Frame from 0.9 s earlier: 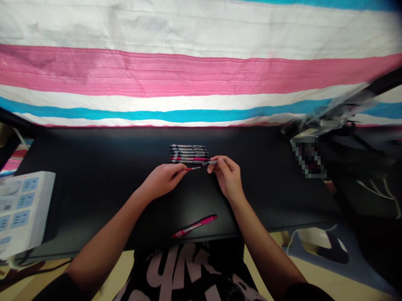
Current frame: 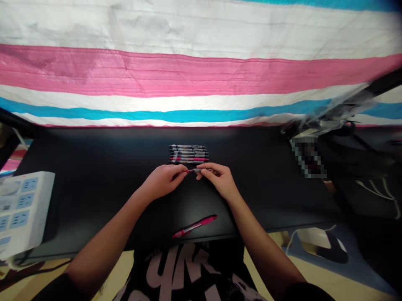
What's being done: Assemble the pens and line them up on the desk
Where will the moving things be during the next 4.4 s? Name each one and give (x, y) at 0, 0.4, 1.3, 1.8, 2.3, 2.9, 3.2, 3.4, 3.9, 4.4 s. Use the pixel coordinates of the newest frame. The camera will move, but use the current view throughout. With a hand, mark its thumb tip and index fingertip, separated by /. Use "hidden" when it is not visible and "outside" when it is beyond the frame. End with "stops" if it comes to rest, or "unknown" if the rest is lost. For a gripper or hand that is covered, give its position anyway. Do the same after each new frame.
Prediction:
left hand: (185, 173)/(188, 175) (185, 173)/(185, 174) (185, 172)/(186, 173) (181, 166)/(181, 168) (182, 167)/(183, 170) (184, 170)/(184, 172) (185, 173)/(187, 175) stops
right hand: (200, 170)/(196, 167) (199, 171)/(198, 167) (197, 172)/(197, 170) (202, 169)/(200, 168) (199, 170)/(199, 170) (206, 164)/(203, 166) (207, 165)/(204, 168) (207, 164)/(204, 169) (204, 165)/(202, 170) (197, 171)/(195, 171)

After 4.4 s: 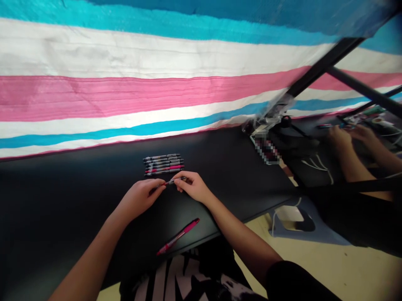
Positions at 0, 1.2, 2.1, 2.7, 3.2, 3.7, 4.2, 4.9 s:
right hand: (173, 181)/(172, 182) (170, 182)/(174, 184) (172, 181)/(175, 184) (174, 182)/(174, 179) (174, 181)/(177, 184) (173, 181)/(179, 186) (173, 181)/(177, 186) (173, 183)/(175, 184)

